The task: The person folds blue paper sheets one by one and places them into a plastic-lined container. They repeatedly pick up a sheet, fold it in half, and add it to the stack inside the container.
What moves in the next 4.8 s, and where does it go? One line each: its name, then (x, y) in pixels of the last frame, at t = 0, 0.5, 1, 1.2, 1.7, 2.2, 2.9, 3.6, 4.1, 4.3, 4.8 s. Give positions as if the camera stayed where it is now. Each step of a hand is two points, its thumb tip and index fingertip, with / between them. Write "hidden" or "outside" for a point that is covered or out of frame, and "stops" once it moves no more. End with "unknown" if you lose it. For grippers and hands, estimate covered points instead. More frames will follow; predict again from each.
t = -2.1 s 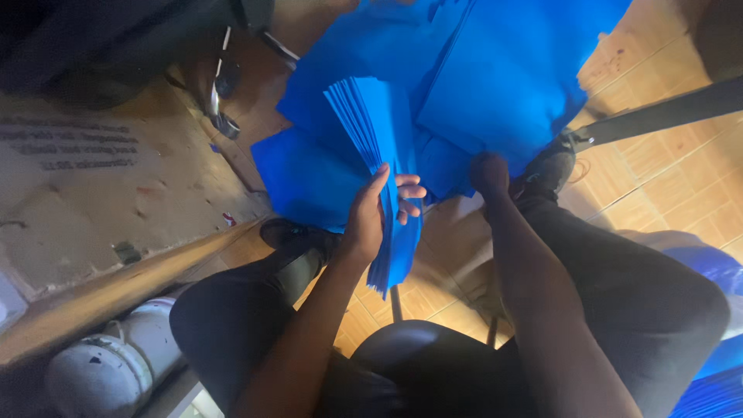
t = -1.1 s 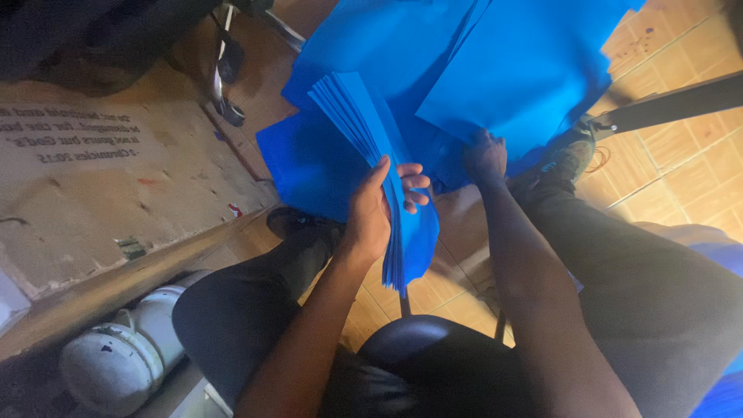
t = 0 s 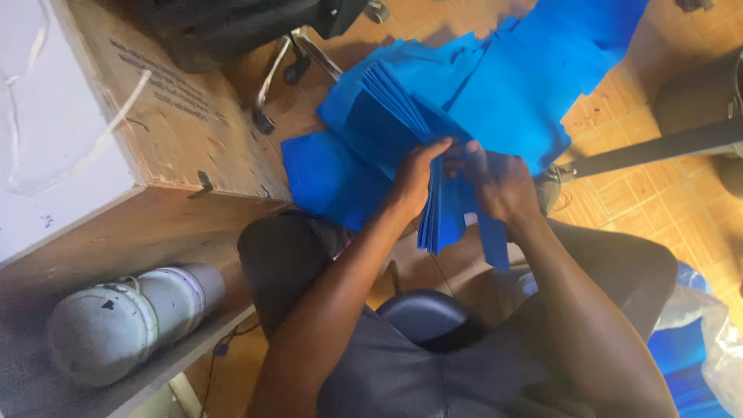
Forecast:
stack of blue sheets: (425, 157) (423, 158) (437, 162) (438, 160) (435, 157) (428, 165) (413, 158) (417, 170) (412, 164) (411, 160) (411, 153)
blue sheet: (467, 157) (465, 155) (456, 153) (457, 153) (449, 156) hidden hidden hidden hidden hidden hidden
blue sheet: (511, 99) (511, 99) (511, 99) (511, 99) (511, 99) (511, 99) (511, 99) (498, 92) (488, 100) (490, 93) (487, 110)
left hand: (454, 135)/(458, 135) (445, 134)/(449, 134) (451, 138)/(451, 147) (458, 136)/(458, 142) (456, 122)/(451, 135) (443, 156)/(440, 164) (428, 148)/(431, 154) (431, 157)/(438, 165) (428, 153)/(435, 157) (428, 149)/(435, 154) (428, 143)/(434, 145)
right hand: (473, 141)/(471, 179) (458, 143)/(469, 157) (450, 147)/(455, 140) (455, 146)/(456, 141) (444, 156)/(440, 144) (449, 165)/(447, 160) (477, 170)/(475, 165) (472, 165)/(475, 162) (476, 165)/(477, 165) (474, 156)/(478, 158) (499, 134)/(497, 138)

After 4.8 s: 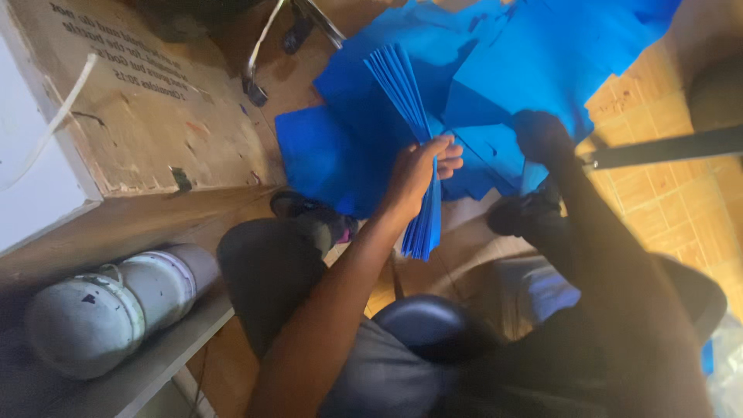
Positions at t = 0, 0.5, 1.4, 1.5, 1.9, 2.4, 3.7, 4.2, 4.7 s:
stack of blue sheets: (425, 149) (443, 156) (452, 173) (462, 170) (462, 160) (473, 160) (434, 171) (422, 158) (427, 155)
blue sheet: (517, 99) (514, 147) (529, 137) (515, 146) (514, 142) (541, 136) hidden hidden hidden
blue sheet: hidden hidden (569, 80) (569, 80) (569, 80) (569, 80) (516, 96) (518, 85) (517, 105)
left hand: (446, 138)/(453, 139) (462, 144)/(466, 144) (466, 155)/(474, 152) (466, 155)/(474, 152) (461, 141)/(469, 136) (477, 132)/(504, 159) (440, 153)/(465, 160) (421, 140)/(450, 143) (432, 132)/(457, 131)
right hand: (522, 121)/(520, 124) (517, 149)/(524, 160) (482, 147)/(489, 165) (480, 150)/(488, 163) (473, 151)/(476, 149) (464, 170)/(471, 150) (471, 156)/(479, 149) (478, 139)/(479, 141) (525, 105)/(532, 93)

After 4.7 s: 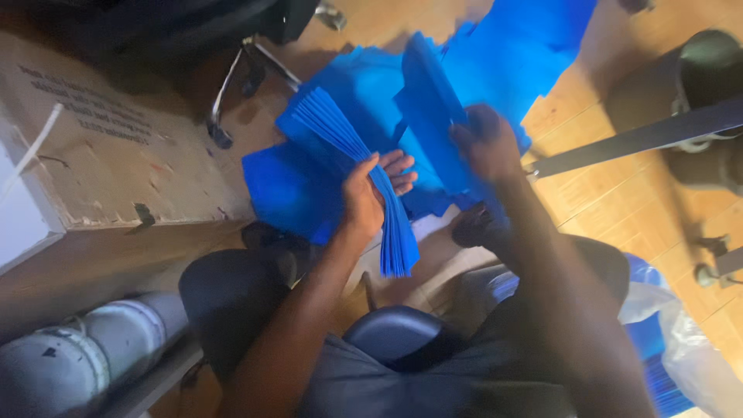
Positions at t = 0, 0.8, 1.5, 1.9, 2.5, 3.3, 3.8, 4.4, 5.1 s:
stack of blue sheets: (376, 174) (398, 176) (404, 167) (413, 168) (407, 176) (377, 171) (383, 181) (374, 176) (398, 178)
blue sheet: (447, 125) (427, 165) (419, 163) hidden hidden hidden hidden hidden hidden
blue sheet: hidden (470, 115) (470, 115) (470, 115) (470, 115) (470, 115) (463, 115) (443, 108) (393, 176)
left hand: (377, 153)/(401, 151) (405, 159)/(412, 155) (409, 150)/(418, 144) (417, 156)/(419, 144) (411, 156)/(420, 159) (386, 157)/(408, 160) (382, 174)/(403, 174) (387, 165)/(404, 167) (413, 153)/(416, 150)
right hand: (454, 124)/(459, 114) (425, 163)/(429, 149) (411, 172)/(413, 167) (416, 168)/(417, 166) (422, 165)/(426, 165) (445, 175)/(444, 173) (435, 174)/(434, 173) (417, 152)/(422, 152) (413, 186)/(423, 185)

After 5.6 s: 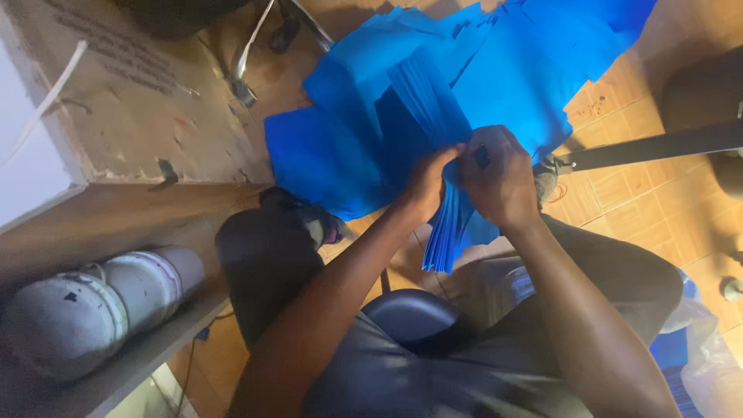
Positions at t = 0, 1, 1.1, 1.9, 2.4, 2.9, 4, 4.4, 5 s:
stack of blue sheets: (449, 163) (442, 153) (443, 155) (427, 155) (395, 150) (396, 165) (407, 166) (428, 163) (424, 157)
blue sheet: (514, 91) (514, 91) (514, 91) (514, 91) (514, 91) (498, 87) (484, 127) (525, 153) (506, 83)
left hand: (467, 142)/(473, 138) (447, 126)/(461, 128) (450, 128)/(461, 131) (442, 129)/(451, 147) (403, 162)/(424, 157) (394, 176)/(413, 171) (425, 147)/(432, 149) (446, 142)/(454, 142) (439, 137)/(443, 135)
right hand: (468, 146)/(473, 149) (459, 152)/(460, 167) (460, 153)/(460, 166) (489, 132)/(495, 129) (473, 158)/(482, 156) (456, 172)/(460, 169) (450, 156)/(453, 146) (454, 157)/(464, 165) (437, 168)/(445, 152)

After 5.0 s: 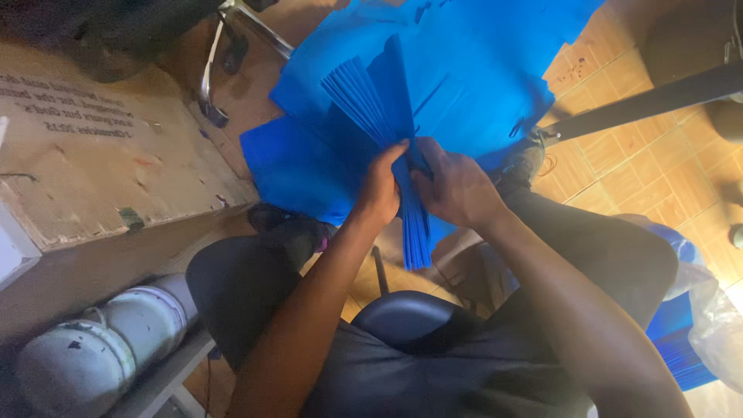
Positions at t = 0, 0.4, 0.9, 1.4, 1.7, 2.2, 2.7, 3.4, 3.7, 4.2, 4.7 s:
stack of blue sheets: (401, 160) (398, 160) (361, 147) (351, 156) (344, 160) (348, 169) (344, 163) (341, 166) (337, 167) (371, 178) (382, 156)
blue sheet: hidden hidden (379, 81) (379, 81) (379, 81) (365, 76) (355, 77) (362, 80) (346, 117) (242, 253) (225, 118)
left hand: (412, 139)/(418, 134) (401, 137)/(413, 130) (368, 119)/(376, 118) (365, 133)/(364, 128) (351, 143)/(356, 138) (357, 150)/(363, 146) (352, 147)/(361, 142) (347, 147)/(355, 142) (339, 150)/(347, 140) (379, 158)/(380, 147) (385, 130)/(398, 130)
right hand: (411, 174)/(417, 157) (408, 182)/(401, 152) (427, 169)/(404, 160) (414, 165)/(410, 165) (416, 163)/(413, 148) (409, 161)/(409, 145) (411, 161)/(408, 152) (408, 154)/(404, 149) (396, 120)/(399, 110) (388, 177)/(407, 147) (393, 147)/(403, 141)

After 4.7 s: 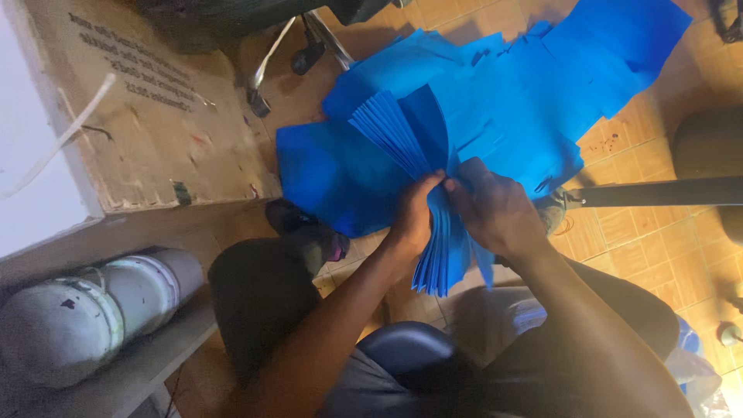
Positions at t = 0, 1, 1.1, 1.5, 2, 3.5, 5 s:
stack of blue sheets: (434, 192) (436, 191) (439, 187) (422, 188) (400, 177) (378, 168) (392, 182)
blue sheet: (453, 174) (496, 206) (500, 207) hidden hidden hidden hidden
blue sheet: hidden hidden hidden hidden (442, 116) (419, 113) (466, 205)
left hand: (445, 168)/(455, 171) (448, 170)/(455, 166) (445, 167)/(456, 167) (443, 168)/(431, 170) (411, 152)/(426, 156) (387, 157)/(403, 167) (406, 173)/(414, 174)
right hand: (452, 187)/(462, 183) (452, 191)/(447, 183) (449, 194)/(447, 182) (456, 188)/(447, 178) (466, 179)/(467, 174) (441, 182)/(436, 180) (490, 151)/(504, 129)

